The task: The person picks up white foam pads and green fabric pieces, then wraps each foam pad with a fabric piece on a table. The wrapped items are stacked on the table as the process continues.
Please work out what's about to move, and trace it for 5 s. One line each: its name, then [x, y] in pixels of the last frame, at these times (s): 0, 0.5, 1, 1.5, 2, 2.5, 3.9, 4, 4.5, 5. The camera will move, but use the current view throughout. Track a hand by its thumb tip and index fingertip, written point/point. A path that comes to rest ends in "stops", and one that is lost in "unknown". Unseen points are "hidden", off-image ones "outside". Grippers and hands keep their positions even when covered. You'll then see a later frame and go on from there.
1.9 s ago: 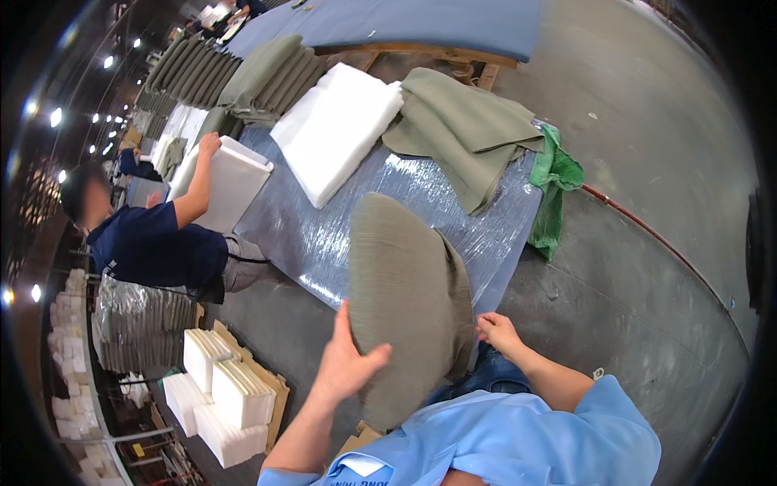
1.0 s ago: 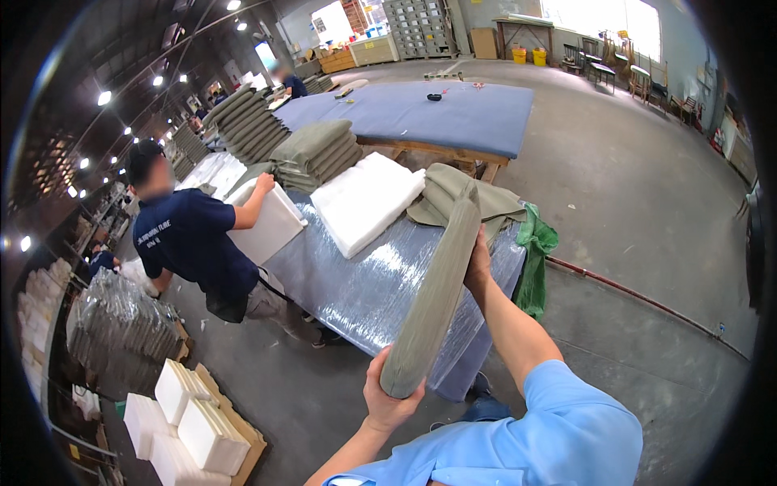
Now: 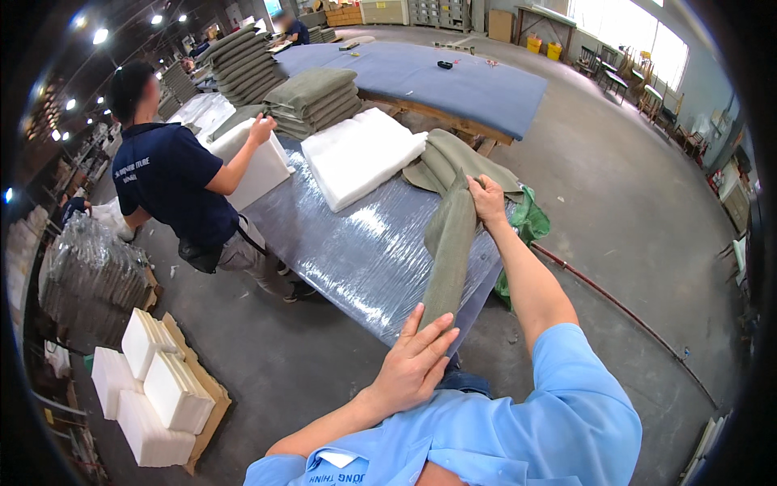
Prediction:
green fabric-covered cushion: [450, 258] [451, 260] [369, 330] [403, 302] [410, 317] [304, 407] outside outside outside outside
left hand: [443, 360]/[455, 333] [449, 351]/[450, 303] [291, 331]/[286, 319] [345, 345]/[357, 342] [374, 346]/[383, 341] outside outside outside outside outside
right hand: [465, 175]/[472, 190] [445, 180]/[448, 172] [456, 296]/[449, 314] [453, 228]/[445, 239] [442, 265]/[445, 274] [332, 358]/[334, 364] outside outside outside outside

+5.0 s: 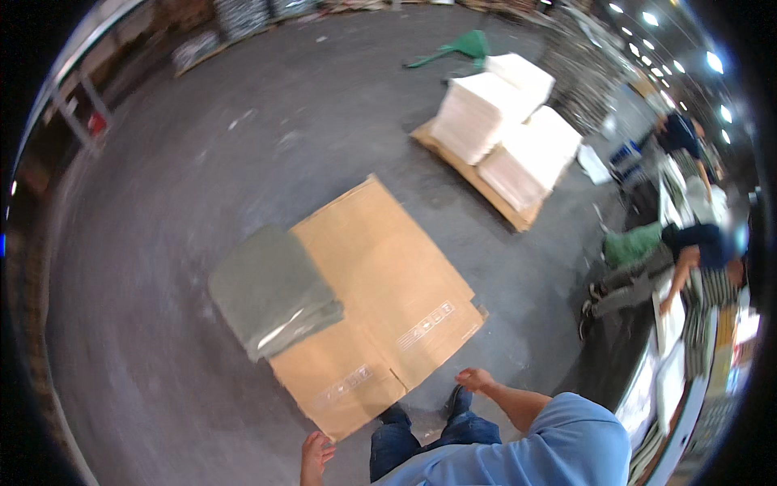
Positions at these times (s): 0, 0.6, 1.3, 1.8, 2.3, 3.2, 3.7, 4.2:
white foam pad: [486, 97] [486, 97] [486, 97] [486, 97] [486, 98] [520, 121] [616, 242] [639, 386]
left hand: [323, 431]/[320, 428] [464, 348]/[454, 349] [487, 234]/[481, 239] [484, 127]/[476, 134] [486, 105]/[484, 116] [498, 92]/[491, 101] [597, 206]/[594, 215] [615, 326]/[599, 334]
right hand: [452, 378]/[458, 378] [579, 347]/[577, 351] [551, 206]/[547, 214] [522, 107]/[519, 115] [515, 99]/[520, 108] [547, 156]/[548, 168] [608, 269]/[598, 288] [638, 394]/[635, 417]

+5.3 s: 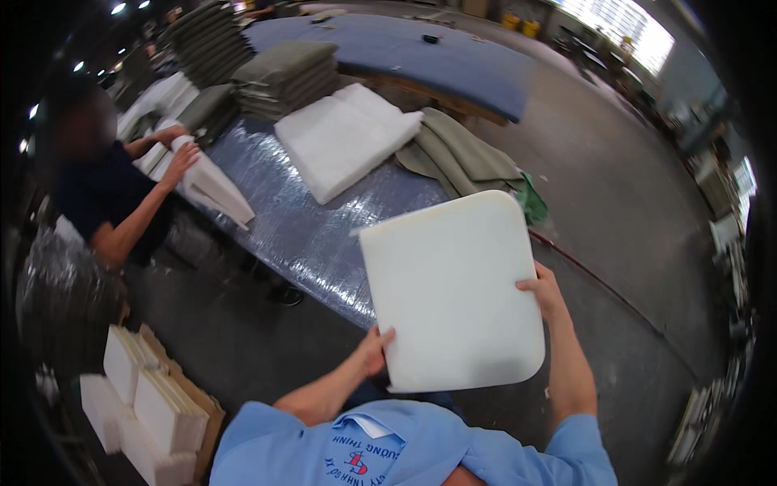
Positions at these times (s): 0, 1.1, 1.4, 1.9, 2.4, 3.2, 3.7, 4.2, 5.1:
white foam pad: [452, 294] [404, 275] [419, 282] stops
thin white batting sheet: [346, 136] [346, 136] [346, 136] [346, 136] [339, 139] [378, 67] [349, 85] [421, 266] [407, 270]
left hand: [394, 324]/[391, 316] [352, 317]/[352, 320] [382, 340]/[374, 345] [390, 253]/[368, 248] [395, 258]/[373, 252] [393, 257]/[371, 249] [379, 252]/[358, 246] [363, 321]/[385, 304] [328, 301]/[325, 309]
right hand: [513, 285]/[508, 259] [451, 242]/[458, 242] [465, 245]/[466, 243] [359, 185]/[349, 174] [330, 174]/[331, 176] [428, 30]/[429, 32] [380, 65]/[375, 61] [445, 337]/[437, 328] [420, 203]/[424, 201]

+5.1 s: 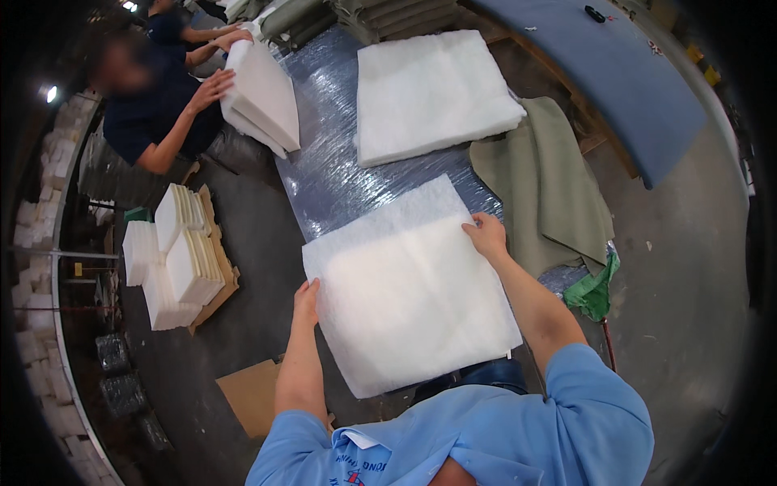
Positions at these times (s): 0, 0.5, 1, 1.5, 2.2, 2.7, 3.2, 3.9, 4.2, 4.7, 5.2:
thin white batting sheet: [407, 286] [401, 248] [413, 270] [400, 267] [398, 308] [407, 321] [407, 315] [408, 297] [397, 284] [399, 285] [407, 301]
left hand: [316, 274]/[318, 275] [305, 249]/[307, 246] [350, 325]/[354, 328] [313, 262]/[323, 263] [338, 334]/[343, 329] [341, 336]/[344, 332] [341, 338]/[345, 346] [326, 266]/[332, 273] [318, 265]/[319, 269] [320, 271]/[327, 273] [340, 324]/[343, 328]
right hand: [466, 223]/[475, 220] [483, 211]/[488, 208] [494, 281]/[495, 277] [491, 232]/[491, 231] [496, 292]/[497, 290] [512, 289]/[515, 286] [508, 297]/[517, 292] [486, 213]/[493, 221] [476, 200]/[483, 204] [486, 208]/[489, 220] [506, 268]/[509, 274]

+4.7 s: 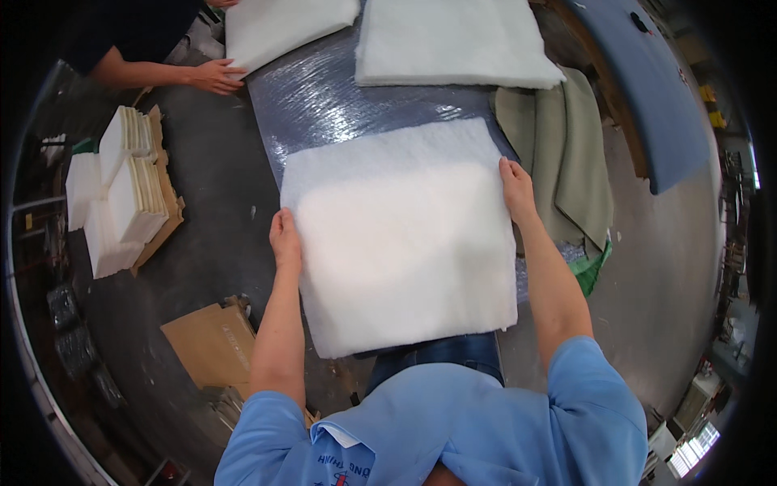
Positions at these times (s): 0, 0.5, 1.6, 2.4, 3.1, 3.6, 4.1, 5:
thin white batting sheet: [401, 237] [408, 251] [404, 255] [402, 245] [407, 247] [414, 258] stops
pile of green fabric covers: [561, 158] [561, 158] [561, 158] [561, 158] [561, 158] [561, 158] [561, 158] [520, 147]
left hand: [288, 207]/[295, 209] [309, 275]/[312, 279] [299, 289]/[306, 295] [286, 233]/[294, 240] [281, 223]/[292, 231] [298, 281]/[308, 283] [315, 300]/[324, 305] [407, 308]/[401, 277]
right hand: [503, 161]/[502, 175] [511, 231]/[512, 238] [514, 263]/[517, 270] [514, 208]/[513, 223] [511, 189]/[504, 200] [514, 253]/[509, 258] [514, 281]/[511, 284] [466, 229]/[449, 190]

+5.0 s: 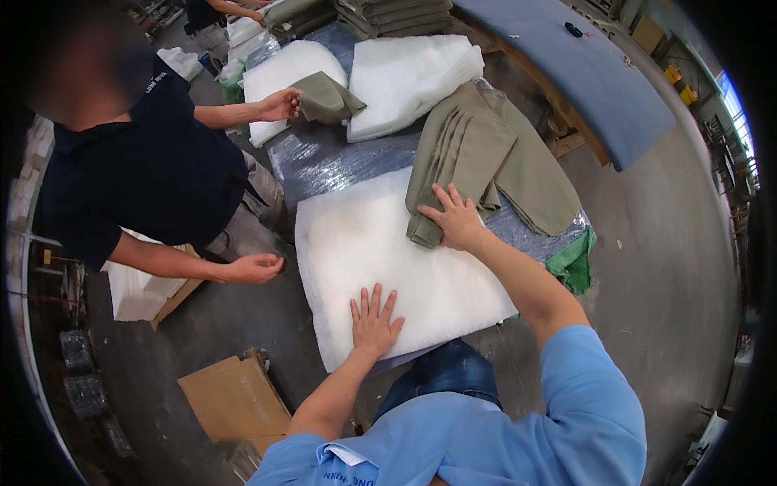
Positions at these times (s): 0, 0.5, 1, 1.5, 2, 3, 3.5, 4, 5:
thin white batting sheet: [395, 267] [395, 267] [395, 267] [406, 251] [396, 252] [395, 252] [395, 250] [394, 256] [392, 260]
pile of green fabric covers: [483, 164] [479, 139] [508, 154] [511, 153] [498, 148] [505, 149] stops
left hand: [405, 317]/[396, 288] [408, 318]/[400, 288] [394, 316]/[384, 288] [330, 269]/[313, 268] [326, 279]/[309, 278] [296, 229]/[302, 238] [297, 237]/[306, 244] [309, 267]/[316, 272] [317, 318]/[330, 326]
right hand: [447, 237]/[425, 204] [519, 112]/[530, 115] [550, 211]/[552, 222] [479, 177]/[476, 177] [473, 171]/[482, 170] [467, 178]/[469, 189] [473, 188]/[474, 199] [483, 207]/[483, 216] [502, 277]/[507, 288]

